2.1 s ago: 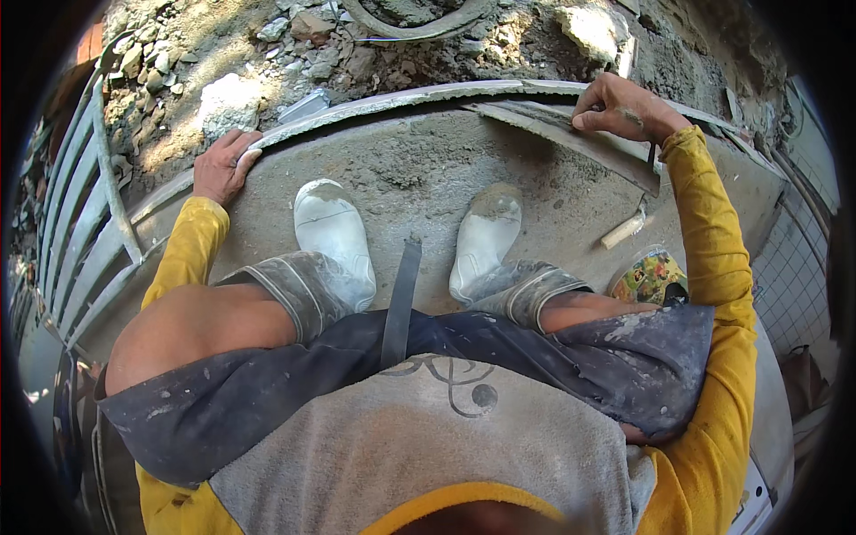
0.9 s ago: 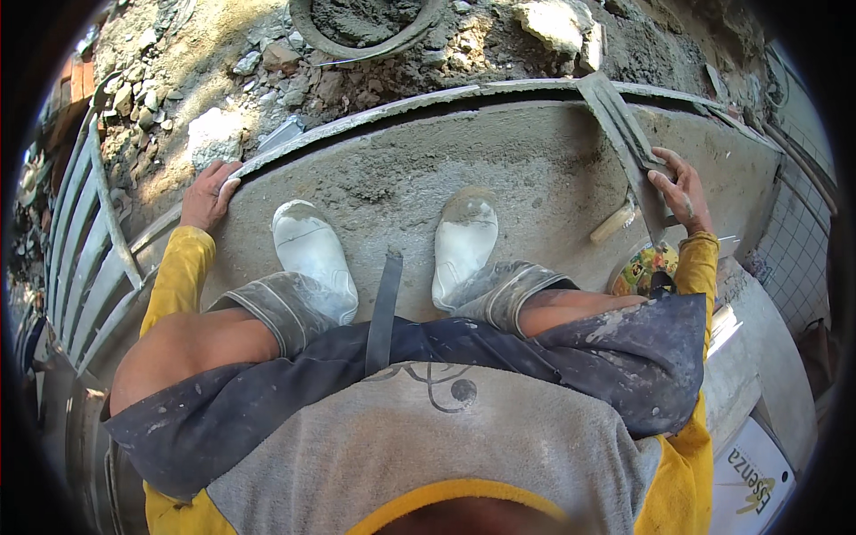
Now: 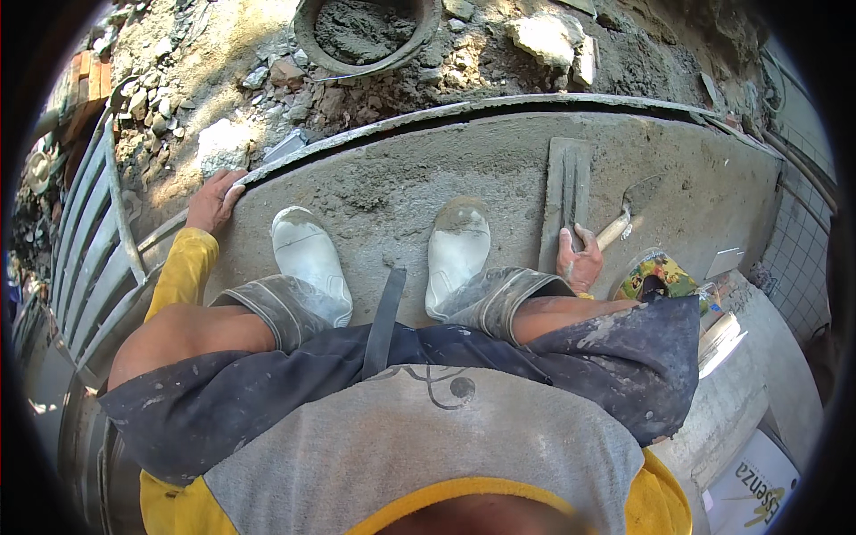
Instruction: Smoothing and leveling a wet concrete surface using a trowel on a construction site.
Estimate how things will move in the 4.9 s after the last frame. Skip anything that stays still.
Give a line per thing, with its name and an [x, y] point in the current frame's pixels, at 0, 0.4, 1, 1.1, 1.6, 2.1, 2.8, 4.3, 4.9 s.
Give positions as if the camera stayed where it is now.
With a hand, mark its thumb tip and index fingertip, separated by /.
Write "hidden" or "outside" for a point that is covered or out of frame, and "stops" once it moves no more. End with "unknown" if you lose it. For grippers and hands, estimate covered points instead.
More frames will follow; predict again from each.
rectangular concrete float: [567, 201] [558, 165] [547, 181] [557, 205] [539, 116] [510, 139] [495, 143] [431, 175] [589, 147]
left hand: [238, 187]/[241, 172] [237, 186]/[240, 171] [241, 185]/[243, 170] [245, 182]/[246, 167] [213, 217]/[212, 198] [219, 287]/[224, 279] unknown
right hand: [565, 227]/[578, 222] [560, 188]/[575, 180] [552, 211]/[564, 202] [563, 232]/[574, 223] [571, 117]/[580, 119] [538, 130]/[548, 129] [524, 140]/[538, 140] [452, 162]/[458, 162] [616, 151]/[624, 153]

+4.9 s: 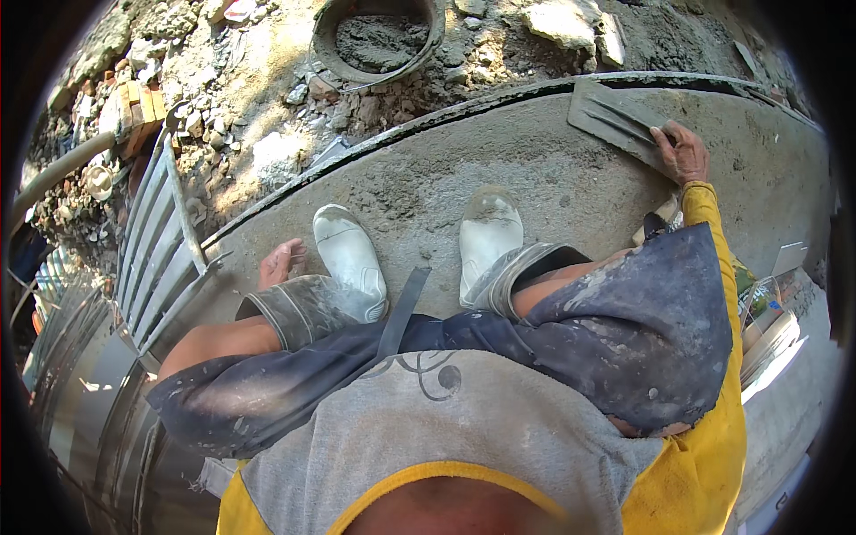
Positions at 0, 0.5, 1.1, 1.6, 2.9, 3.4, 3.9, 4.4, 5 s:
rectangular concrete float: [626, 130] [594, 140] [644, 152] [541, 130] [484, 168] [492, 147] [520, 135] [517, 134] [603, 160]
left hand: [284, 245]/[299, 241] [288, 237]/[302, 234] [286, 228]/[301, 224] [287, 224]/[301, 220] stops
right hand: [654, 131]/[663, 133] [602, 161]/[615, 146] [637, 169]/[650, 160] [568, 153]/[579, 131] [517, 178]/[513, 156] [522, 167]/[524, 144] [554, 160]/[566, 143] [543, 164]/[553, 145] [610, 185]/[625, 176]

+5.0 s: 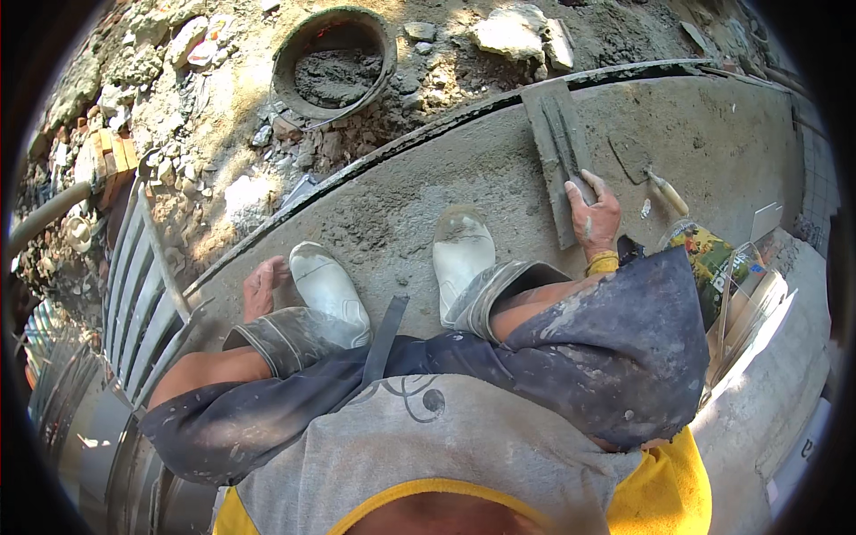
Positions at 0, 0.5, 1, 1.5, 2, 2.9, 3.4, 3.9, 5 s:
rectangular concrete float: [560, 160] [527, 213] [527, 213] [527, 213] [527, 213] [527, 213] [527, 213] [527, 213] [518, 206]
pointed trowel with wooden handle: [647, 174] [650, 176] [637, 164] [617, 131] [609, 90] [602, 127] [615, 158] [603, 163] [537, 181]
right hand: [572, 184]/[586, 173] [640, 194]/[656, 175] [642, 193]/[652, 185] [605, 159]/[611, 165] [585, 140]/[588, 139] [596, 174]/[612, 163] [615, 204]/[627, 195] [578, 203]/[595, 199] [541, 234]/[552, 221]

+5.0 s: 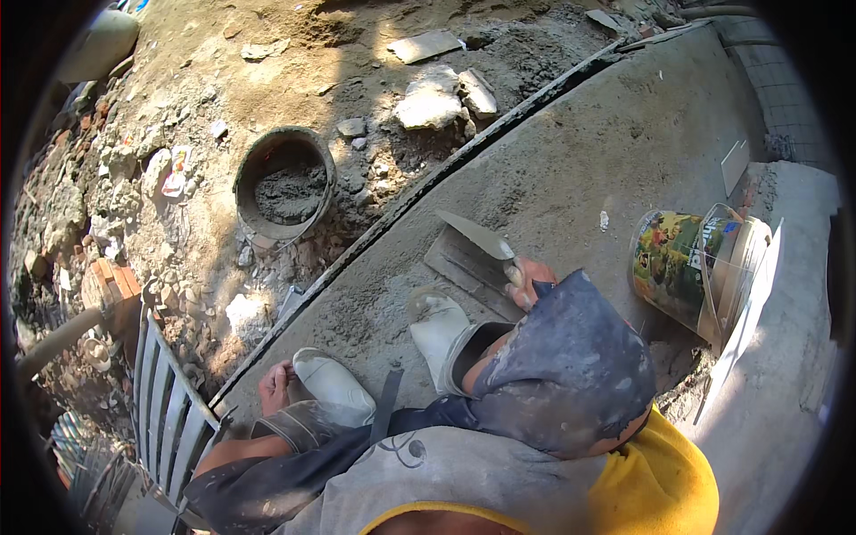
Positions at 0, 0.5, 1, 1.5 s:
rectangular concrete float: [475, 272] [562, 196] [552, 200] [553, 188]
pointed trowel with wooden handle: [487, 242] [605, 164] [577, 183] [576, 182]
left hand: [279, 367]/[291, 365] [282, 369]/[293, 366] [286, 376]/[297, 385] [254, 397]/[269, 388]
right hand: [510, 285]/[518, 269] [574, 207]/[588, 205] [571, 219]/[585, 208] [571, 224]/[583, 212]

